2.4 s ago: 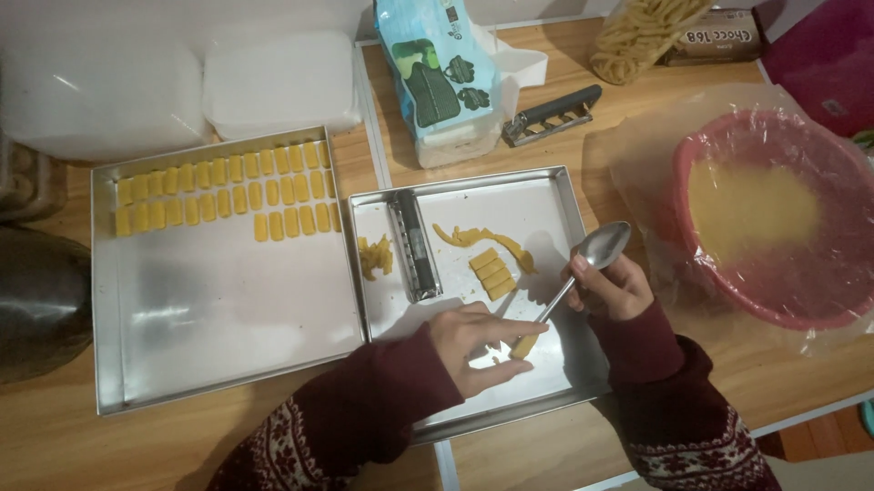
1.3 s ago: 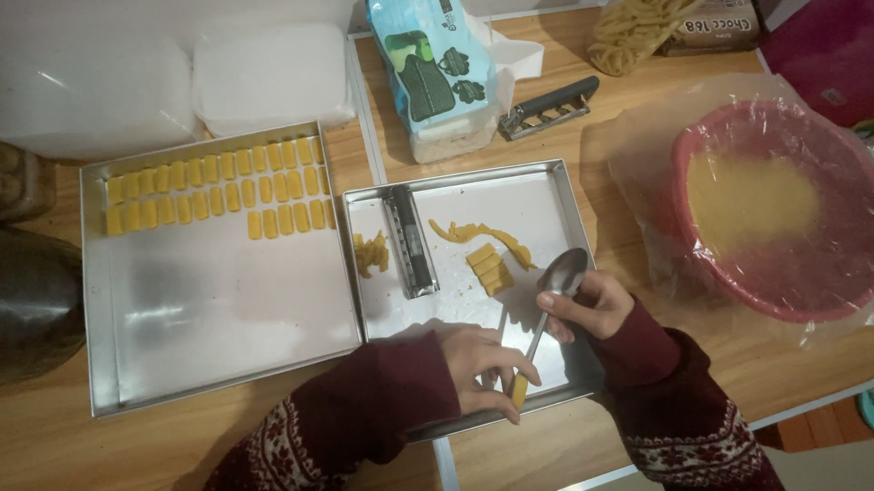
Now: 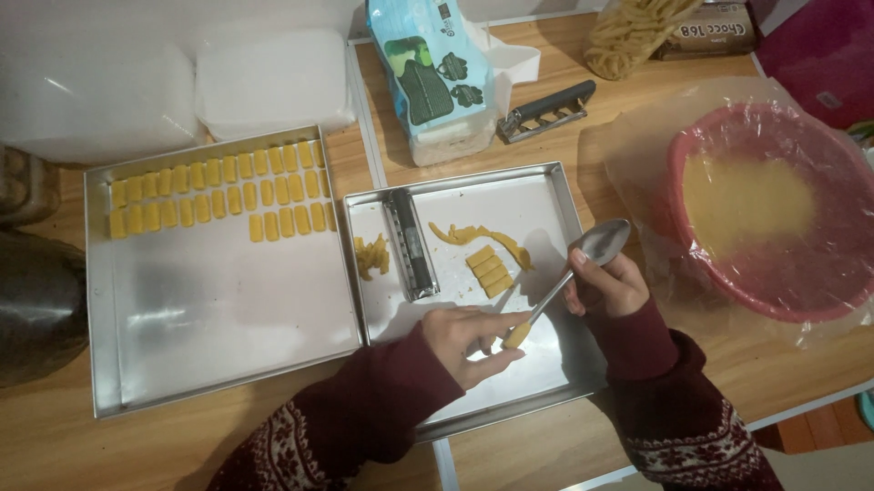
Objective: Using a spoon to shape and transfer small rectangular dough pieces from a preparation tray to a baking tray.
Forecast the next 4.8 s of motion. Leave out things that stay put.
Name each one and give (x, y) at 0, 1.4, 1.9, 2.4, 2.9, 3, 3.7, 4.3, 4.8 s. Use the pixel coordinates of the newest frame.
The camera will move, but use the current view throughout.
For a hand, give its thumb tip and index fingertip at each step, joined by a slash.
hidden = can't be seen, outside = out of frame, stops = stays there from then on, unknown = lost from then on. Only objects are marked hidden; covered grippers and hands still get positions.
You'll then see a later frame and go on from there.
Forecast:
rectangular yellow dough piece: (516, 336) (495, 309) (498, 307) (500, 306) (500, 305) (503, 304) (499, 311) stops
left hand: (521, 356)/(527, 320) (506, 323)/(497, 294) (508, 323)/(495, 293) (507, 323)/(494, 291) (510, 322)/(502, 286) (511, 319)/(508, 289) (510, 319)/(505, 296) (510, 322)/(502, 307) (503, 323)/(500, 307)
right hand: (571, 254)/(574, 290) (571, 261)/(569, 268) (578, 258)/(574, 267) (583, 257)/(578, 267) (588, 254)/(575, 264) (587, 254)/(573, 265) (580, 260)/(567, 267) stops

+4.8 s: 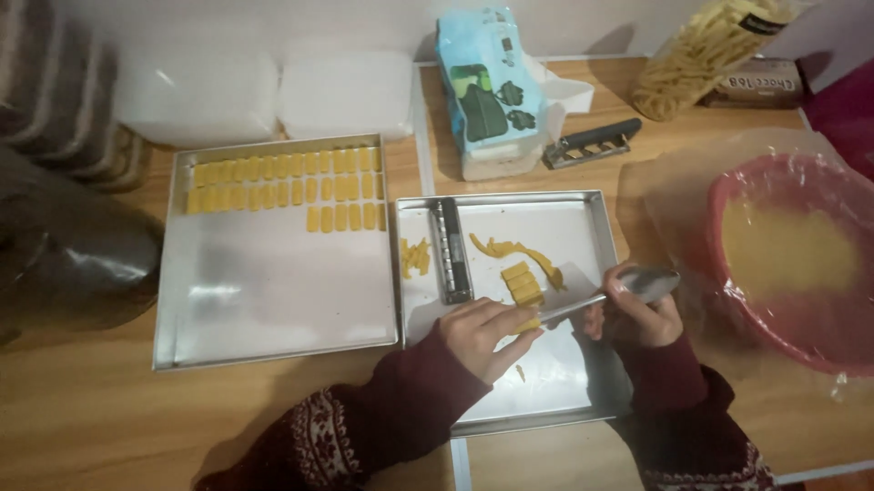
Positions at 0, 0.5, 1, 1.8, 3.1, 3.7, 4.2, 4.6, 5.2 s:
left hand: (537, 329)/(536, 313) (528, 335)/(527, 312) (361, 279)/(366, 256) (295, 216)/(289, 209) (298, 231)/(289, 217) (302, 233)/(297, 237) (299, 231)/(300, 239) (297, 233)/(297, 245) (295, 238)/(286, 234)
right hand: (610, 283)/(599, 291) (619, 280)/(616, 292) (619, 280)/(617, 283) (619, 278)/(617, 283) (620, 281)/(618, 285) (619, 282)/(619, 285) (623, 280)/(622, 283) (620, 280)/(619, 291) (623, 277)/(623, 280)

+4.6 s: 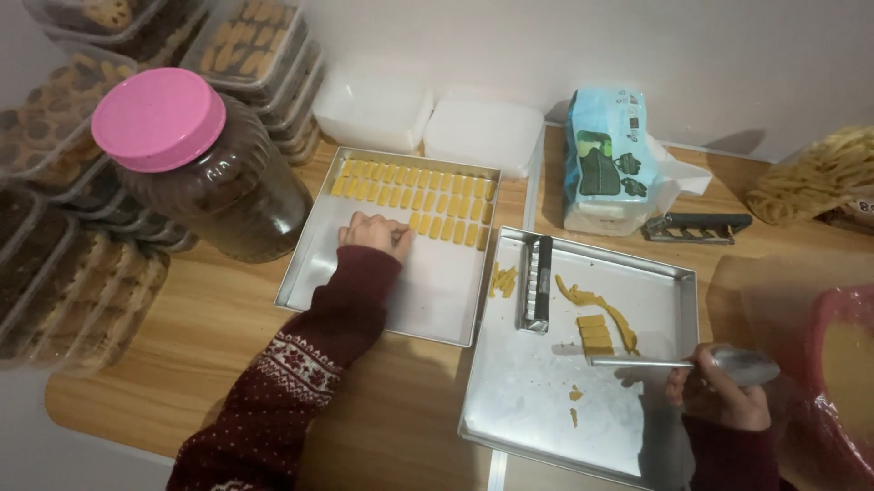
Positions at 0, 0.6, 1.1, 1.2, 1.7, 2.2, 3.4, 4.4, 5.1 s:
metal spoon: (686, 363) (688, 363) (692, 355) (692, 348) (735, 350) (713, 350) (715, 352) (716, 352) (714, 323)
left hand: (410, 231)/(405, 242) (408, 235)/(399, 231) (391, 197)/(391, 175) (398, 203)/(399, 180) (508, 283)/(544, 261) (423, 239)/(407, 212) (420, 238)/(409, 217) (416, 236)/(408, 215) (584, 342)/(592, 315)
right hand: (699, 356)/(695, 366) (702, 355)/(701, 358) (706, 355)/(699, 353) (708, 353)/(690, 344) (740, 349)/(734, 351) (725, 346)/(716, 347) (723, 351)/(715, 355) (721, 350)/(714, 351) (741, 319)/(720, 312)

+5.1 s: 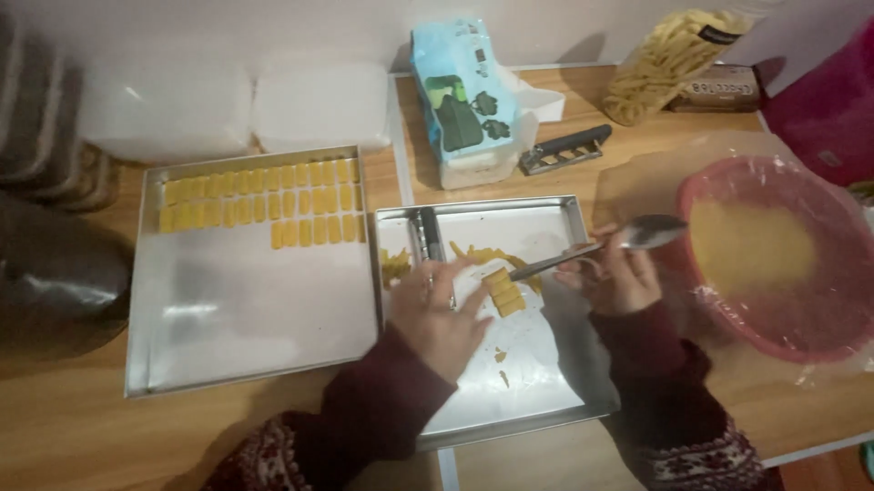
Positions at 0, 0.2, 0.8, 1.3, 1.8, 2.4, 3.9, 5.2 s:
metal spoon: (598, 248) (592, 252) (603, 257) (615, 261) (603, 282) (604, 266) (603, 271) (597, 269)
left hand: (487, 312)/(485, 284) (512, 324)/(509, 301) (502, 320)/(494, 304) (519, 318)/(507, 283) (518, 312)/(510, 319) (411, 271)/(404, 271) (513, 327)/(509, 311) (496, 331)/(488, 310)
right hand: (619, 238)/(600, 235) (585, 254)/(590, 231) (583, 263)/(590, 262) (591, 267)/(604, 263) (577, 295)/(587, 292) (584, 270)/(598, 260) (604, 262)/(671, 238) (599, 260)/(652, 236)

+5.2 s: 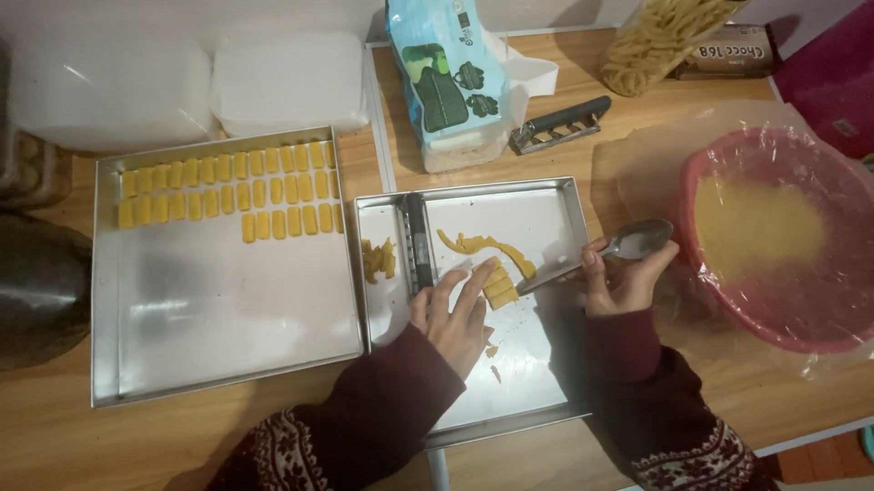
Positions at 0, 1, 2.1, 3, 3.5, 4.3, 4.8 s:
metal spoon: (595, 258) (593, 260) (588, 262) (572, 265) (571, 263) (560, 272) (557, 274)
rectangular yellow dough piece: (504, 299) (504, 299) (504, 299) (499, 301) (499, 300) (493, 314) (491, 314)
right hand: (598, 249)/(655, 222) (597, 251)/(657, 228) (589, 258)/(664, 232) (572, 262)/(622, 230) (571, 261)/(603, 236) (558, 268)/(585, 246) (564, 268)/(586, 250)

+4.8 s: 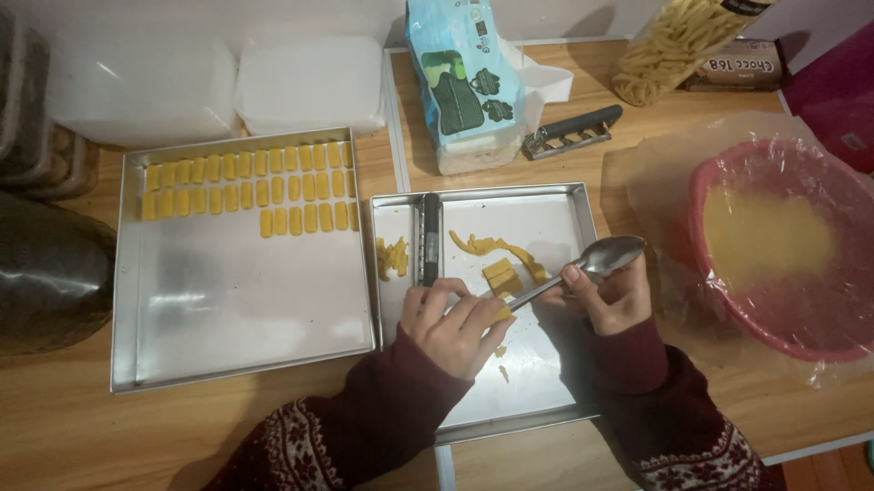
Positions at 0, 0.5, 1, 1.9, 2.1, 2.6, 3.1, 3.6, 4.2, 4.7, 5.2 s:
metal spoon: (567, 276) (570, 278) (573, 279) (585, 301) (589, 287) (585, 273) (582, 276) (578, 279) (579, 280) (583, 279) (582, 292)
rectangular yellow dough piece: (500, 314) (498, 310) (498, 308) (496, 312) (500, 307) (511, 303) (505, 310) (501, 314) (502, 315) (513, 321) (525, 348)
left hand: (510, 317)/(502, 303) (511, 319)/(499, 301) (512, 318)/(501, 296) (510, 320)/(499, 297) (512, 321)/(502, 294) (506, 317)/(500, 297) (512, 320)/(504, 297) (512, 320)/(505, 300) (514, 321)/(506, 301) (527, 353)/(526, 293) (530, 369)/(542, 328)
right hand: (573, 269)/(596, 252) (568, 275)/(582, 267) (570, 275)/(583, 269) (566, 291)/(581, 289) (579, 277)/(589, 274) (595, 265)/(607, 256) (594, 276)/(602, 260) (591, 279)/(592, 255) (591, 284)/(593, 257) (595, 269)/(597, 250) (585, 271)/(587, 264)

